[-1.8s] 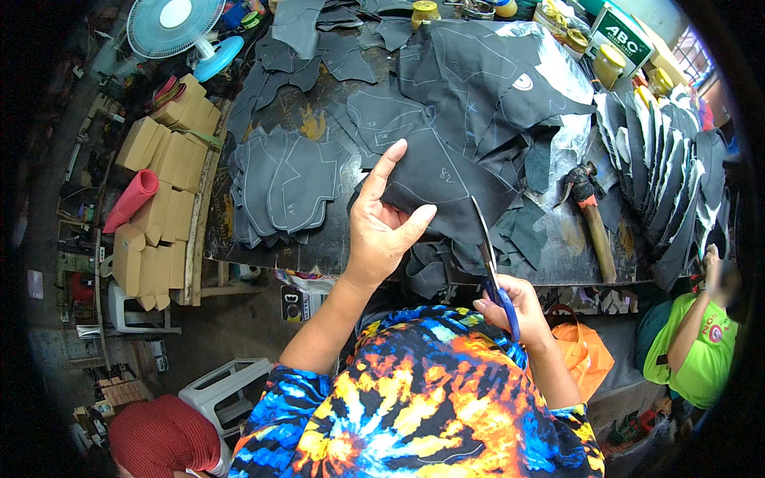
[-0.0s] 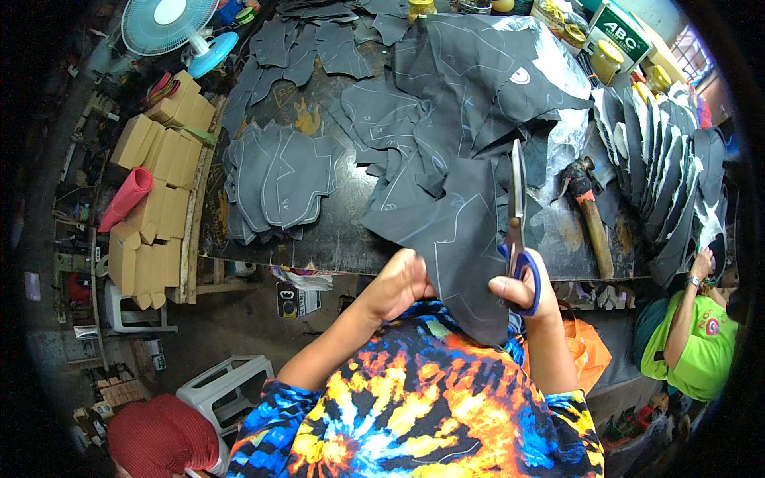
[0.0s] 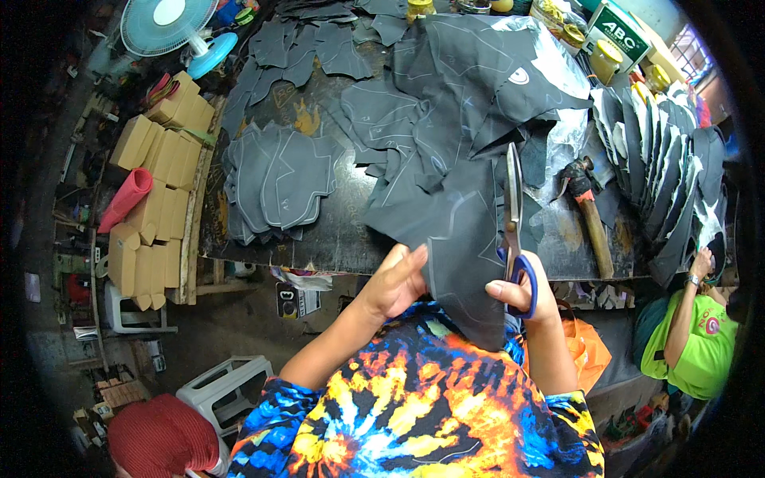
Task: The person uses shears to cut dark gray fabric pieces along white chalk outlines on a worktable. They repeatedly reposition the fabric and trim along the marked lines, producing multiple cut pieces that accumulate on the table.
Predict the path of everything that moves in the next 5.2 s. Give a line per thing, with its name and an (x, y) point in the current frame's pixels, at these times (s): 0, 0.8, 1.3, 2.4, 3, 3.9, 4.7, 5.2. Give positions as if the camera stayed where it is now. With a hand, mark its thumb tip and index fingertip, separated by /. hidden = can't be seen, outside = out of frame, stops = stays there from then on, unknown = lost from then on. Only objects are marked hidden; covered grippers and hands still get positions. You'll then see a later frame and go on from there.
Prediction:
blue-handled shears: (514, 239) (492, 261) (498, 251) (502, 262) (516, 259) (492, 249) (503, 258) (502, 256)
small chalk-marked gray fabric piece: (452, 245) (430, 221) (441, 227) (425, 161) (463, 167) (453, 167) (465, 187) (454, 195)
left hand: (424, 252)/(448, 234) (435, 243)/(425, 211) (444, 265)/(441, 233) (410, 147)/(421, 119) (464, 191)/(456, 153) (474, 205)/(457, 154) (455, 207)/(434, 143) (457, 218)/(456, 170)
right hand: (482, 288)/(486, 263) (472, 291)/(486, 290) (475, 286)/(466, 256) (485, 296)/(493, 297) (502, 301)/(495, 296) (468, 281)/(481, 282) (490, 295)/(506, 297) (489, 293)/(502, 288)

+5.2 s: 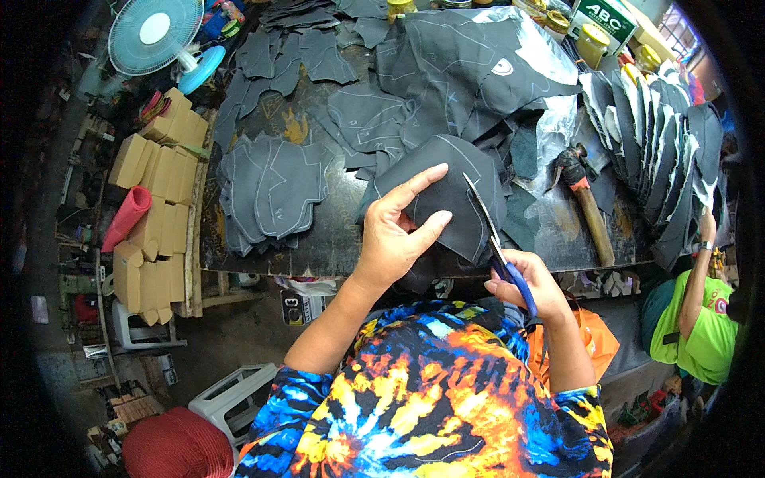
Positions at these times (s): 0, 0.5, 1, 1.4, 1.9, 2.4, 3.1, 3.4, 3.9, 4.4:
blue-handled shears: (497, 251) (506, 241) (493, 251) (503, 249) (486, 248) (483, 247) (483, 253) (482, 248) (484, 241) (481, 249)
small chalk-marked gray fabric piece: (442, 194) (451, 205) (455, 220) (449, 207) (429, 200) (424, 197) (424, 213) stops
left hand: (447, 217)/(442, 168) (457, 235)/(446, 187) (494, 311)/(452, 215) (456, 224)/(436, 182) (436, 217)/(423, 158) (426, 213)/(416, 156) (432, 221)/(420, 167) (438, 231)/(418, 168) (442, 242)/(411, 171) (424, 216)/(413, 180)
right hand: (486, 290)/(499, 283) (481, 282)/(486, 274) (466, 274)/(470, 271) (476, 286)/(477, 279) (465, 289)/(478, 278) (465, 287)/(484, 283) (461, 291)/(477, 286) (461, 285)/(475, 282) (460, 277)/(468, 270) (464, 288)/(474, 282)

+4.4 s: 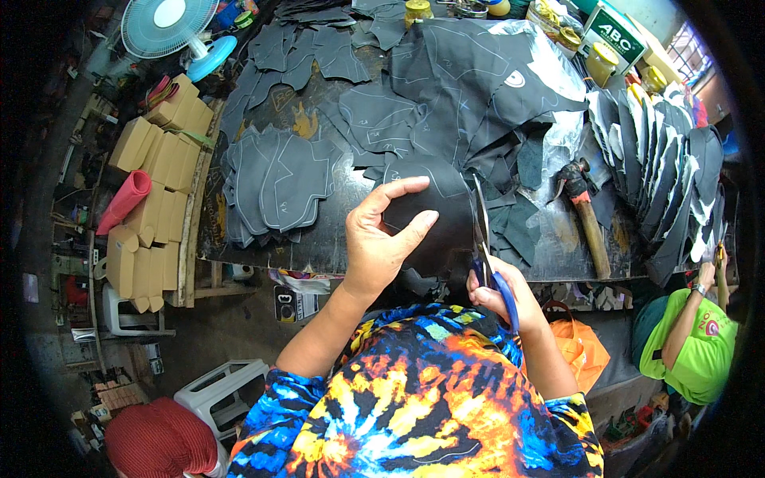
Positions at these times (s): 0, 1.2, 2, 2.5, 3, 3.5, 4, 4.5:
blue-handled shears: (484, 255) (481, 274) (483, 262) (486, 272) (495, 260) (512, 243) (539, 224) (533, 227)
small chalk-marked gray fabric piece: (430, 215) (421, 225) (434, 230) (431, 225) (433, 235) (403, 224) (264, 160) (264, 160)
left hand: (432, 218)/(424, 182) (427, 242)/(456, 195) (445, 240)/(445, 175) (446, 240)/(433, 192) (450, 264)/(456, 220) (411, 237)/(417, 191) (414, 144)/(395, 110) (428, 83)/(442, 51)
right hand: (466, 291)/(476, 286) (487, 323)/(494, 308) (471, 308)/(480, 300) (467, 304)/(463, 292) (490, 296)/(504, 294) (498, 280)/(511, 280) (519, 242)/(520, 247) (506, 248)/(513, 253)

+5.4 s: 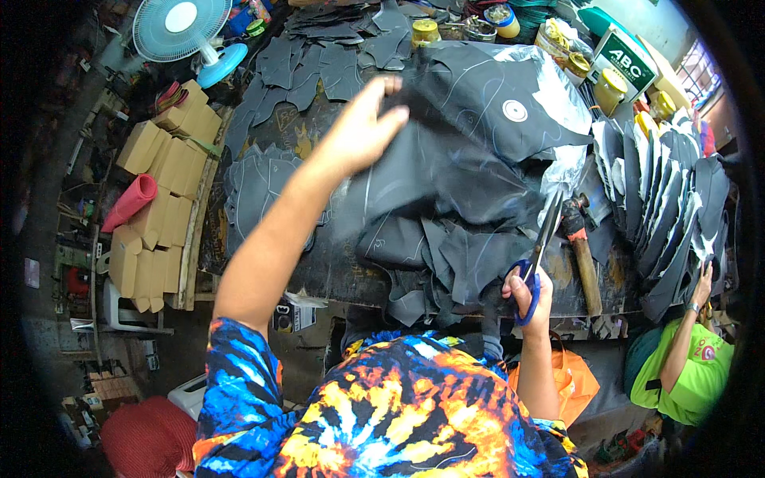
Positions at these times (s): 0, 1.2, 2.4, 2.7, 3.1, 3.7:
blue-handled shears: (534, 261) (458, 310) (481, 323) (480, 328) (476, 327) (463, 296)
large chalk-marked gray fabric sheet: (478, 131) (464, 137) (467, 170) stops
left hand: (405, 114)/(406, 89) (379, 254)/(342, 211) (446, 303)/(431, 253) (448, 307)/(431, 258) (444, 311)/(426, 261) (433, 317)/(421, 266)
right hand: (510, 278)/(513, 278) (448, 337)/(462, 340) (476, 354)/(474, 351) (463, 354)/(472, 352) (461, 353)/(470, 355) (450, 326)/(455, 327)

